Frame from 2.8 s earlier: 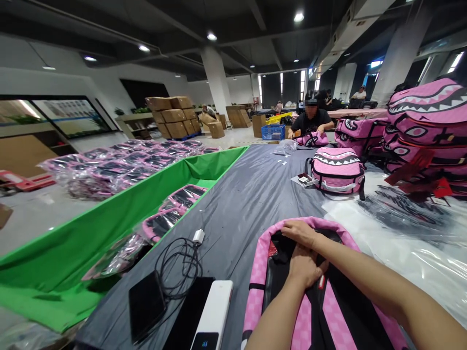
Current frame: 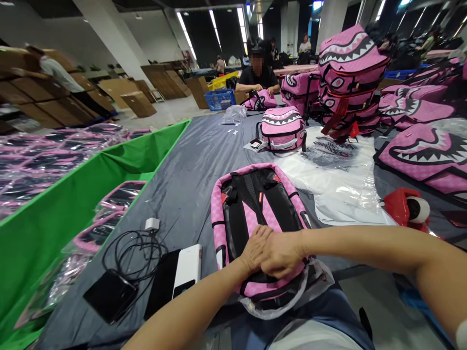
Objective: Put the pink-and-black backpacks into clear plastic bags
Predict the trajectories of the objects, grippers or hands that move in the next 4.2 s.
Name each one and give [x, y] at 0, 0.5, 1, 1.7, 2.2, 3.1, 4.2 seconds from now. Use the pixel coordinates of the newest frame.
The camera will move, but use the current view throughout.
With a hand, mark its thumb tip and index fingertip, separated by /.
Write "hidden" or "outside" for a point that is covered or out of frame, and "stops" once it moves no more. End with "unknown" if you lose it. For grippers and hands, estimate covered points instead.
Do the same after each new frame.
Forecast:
pink-and-black backpack: [260, 228] [260, 226] [270, 237] [262, 218] [264, 219] [267, 240] [267, 240]
clear plastic bag: [336, 173] [336, 173] [336, 173] [336, 173] [328, 166] [318, 190] [311, 205]
right hand: [268, 269]/[270, 268] [273, 272]/[276, 270] [263, 204]/[258, 192] [298, 174]/[295, 175] [319, 161]/[321, 161] [306, 237]/[300, 234] [319, 217]/[315, 227]

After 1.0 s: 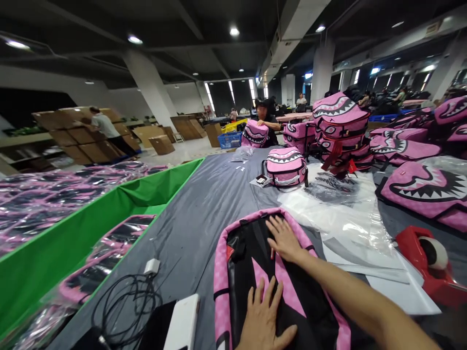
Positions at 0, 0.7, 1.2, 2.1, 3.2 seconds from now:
pink-and-black backpack: [276, 287] [267, 261] [269, 262] [273, 291] [273, 291]
clear plastic bag: [337, 202] [337, 202] [330, 203] [323, 231] [318, 249]
left hand: [289, 322]/[282, 282] [268, 250]/[260, 233] [270, 247]/[261, 231] [308, 263]/[303, 270] [296, 283]/[300, 260]
right hand: [268, 245]/[263, 232] [301, 211]/[299, 211] [321, 198]/[323, 198] [316, 288]/[309, 284] [326, 264]/[324, 274]

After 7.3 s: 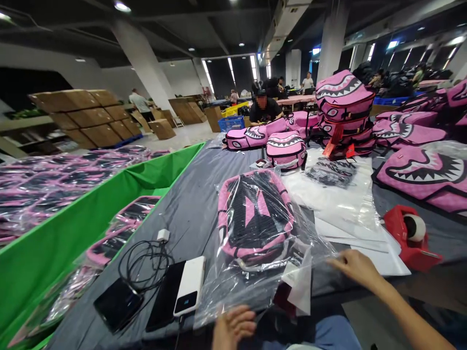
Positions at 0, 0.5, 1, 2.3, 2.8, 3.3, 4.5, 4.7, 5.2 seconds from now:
pink-and-black backpack: [255, 216] [255, 216] [255, 216] [261, 217] [255, 210] [258, 217] [258, 224] stops
clear plastic bag: [259, 243] [259, 236] [259, 238] [266, 227] [256, 214] [264, 237] [271, 247] [269, 249] [266, 243]
right hand: [326, 256]/[345, 268] [305, 255]/[303, 244] [320, 276]/[312, 274] [316, 208]/[310, 211] unknown

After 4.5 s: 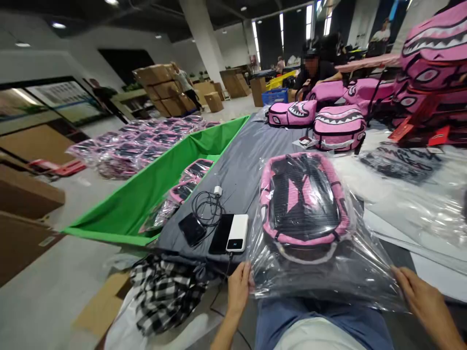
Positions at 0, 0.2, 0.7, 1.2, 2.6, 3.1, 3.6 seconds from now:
clear plastic bag: [306, 224] [306, 225] [305, 219] [305, 213] hidden hidden [297, 210]
left hand: [253, 258]/[254, 271] [241, 260]/[245, 261] [245, 273]/[254, 265] [261, 241]/[259, 232] unknown

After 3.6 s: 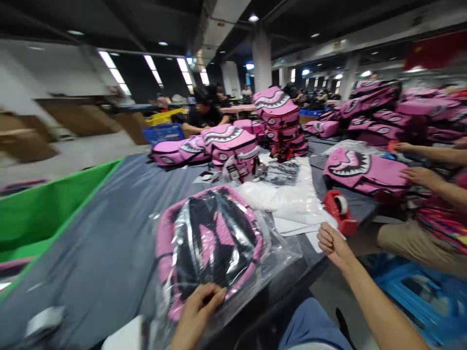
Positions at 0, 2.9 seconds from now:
clear plastic bag: [217, 255] [223, 246]
left hand: [228, 288]/[220, 305] [195, 308]/[194, 320]
right hand: [321, 222]/[327, 233] [326, 223]/[338, 235]

